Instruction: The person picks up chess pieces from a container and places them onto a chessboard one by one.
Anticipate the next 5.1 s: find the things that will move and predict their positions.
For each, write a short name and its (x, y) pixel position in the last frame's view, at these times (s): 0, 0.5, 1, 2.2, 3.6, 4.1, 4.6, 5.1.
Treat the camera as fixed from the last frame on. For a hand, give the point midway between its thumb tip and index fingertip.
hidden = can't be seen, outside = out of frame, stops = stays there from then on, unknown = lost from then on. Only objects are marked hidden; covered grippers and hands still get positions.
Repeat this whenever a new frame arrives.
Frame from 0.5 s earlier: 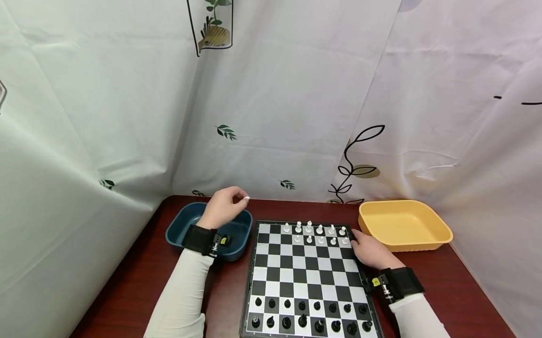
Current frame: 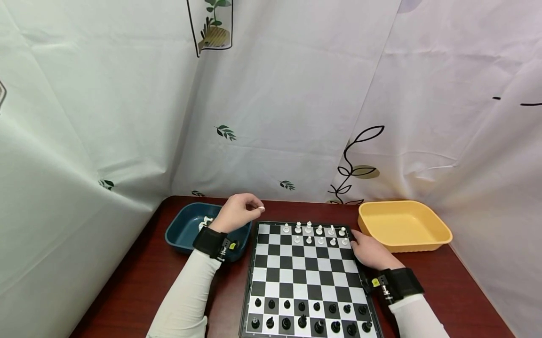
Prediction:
white chess knight: (262, 208) (267, 219) (273, 222) (276, 225) stops
left hand: (264, 211) (271, 214) (278, 224) (279, 229) (278, 227) (276, 218) (247, 213) (212, 215)

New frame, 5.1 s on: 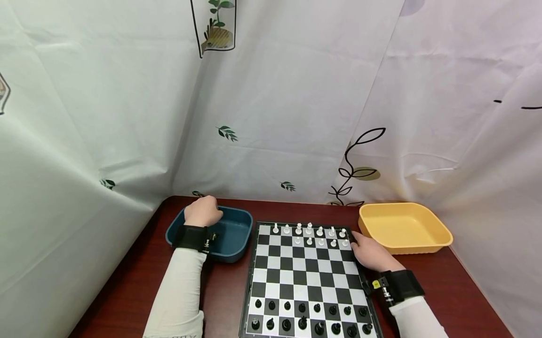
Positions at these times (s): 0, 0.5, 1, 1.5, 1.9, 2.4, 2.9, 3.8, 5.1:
left hand: (213, 215) (208, 222) (210, 226) (208, 223) (208, 222) (206, 223) (204, 223) (203, 214) (255, 209)

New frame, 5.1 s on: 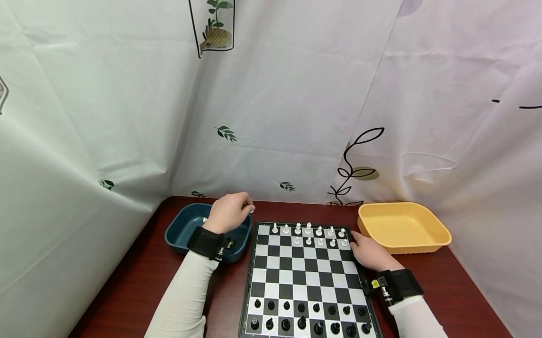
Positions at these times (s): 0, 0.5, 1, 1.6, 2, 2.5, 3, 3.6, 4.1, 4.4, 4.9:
white chess pawn: (252, 209) (274, 222) (284, 227) (287, 235) (287, 238) stops
left hand: (254, 209) (276, 220) (286, 230) (291, 237) (291, 237) (291, 239) (291, 233) (273, 213) (250, 203) (239, 202) (223, 205)

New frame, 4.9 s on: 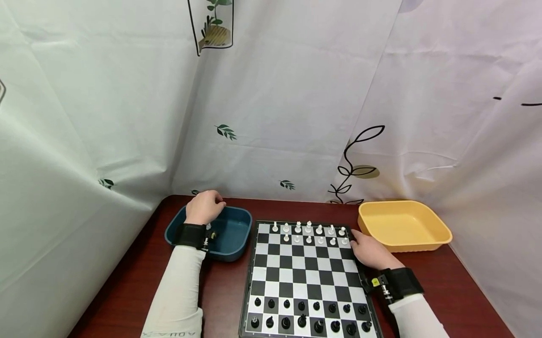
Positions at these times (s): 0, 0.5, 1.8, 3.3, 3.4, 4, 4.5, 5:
left hand: (223, 204) (210, 211) (209, 224) (209, 222) (209, 223) (206, 220) (207, 211) (217, 203)

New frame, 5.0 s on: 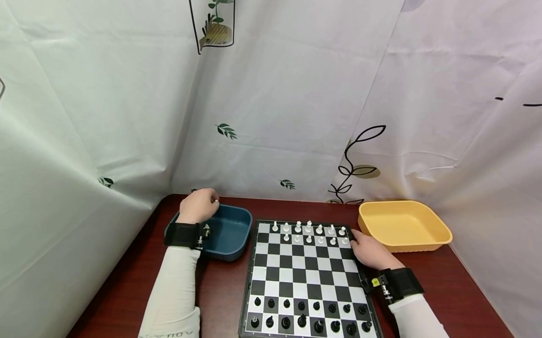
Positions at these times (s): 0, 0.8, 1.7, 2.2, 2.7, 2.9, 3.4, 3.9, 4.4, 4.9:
white chess rook: hidden (249, 202) (261, 216) (268, 222) (267, 225) stops
left hand: (217, 203) (253, 204) (266, 216) (271, 226) (269, 227) (267, 226) (266, 224) (266, 223) (265, 215) (248, 207)

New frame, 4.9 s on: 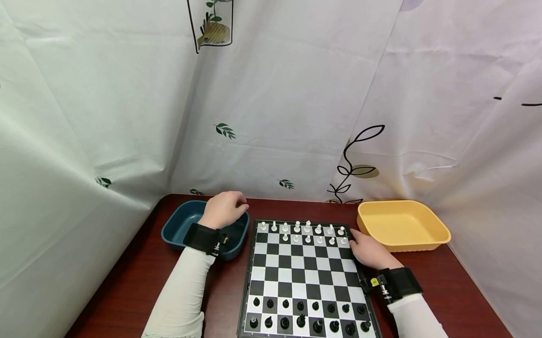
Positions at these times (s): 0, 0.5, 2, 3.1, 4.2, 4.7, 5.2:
left hand: (247, 207) (226, 205) (211, 230) (210, 226) (206, 216) (208, 217) (207, 212)

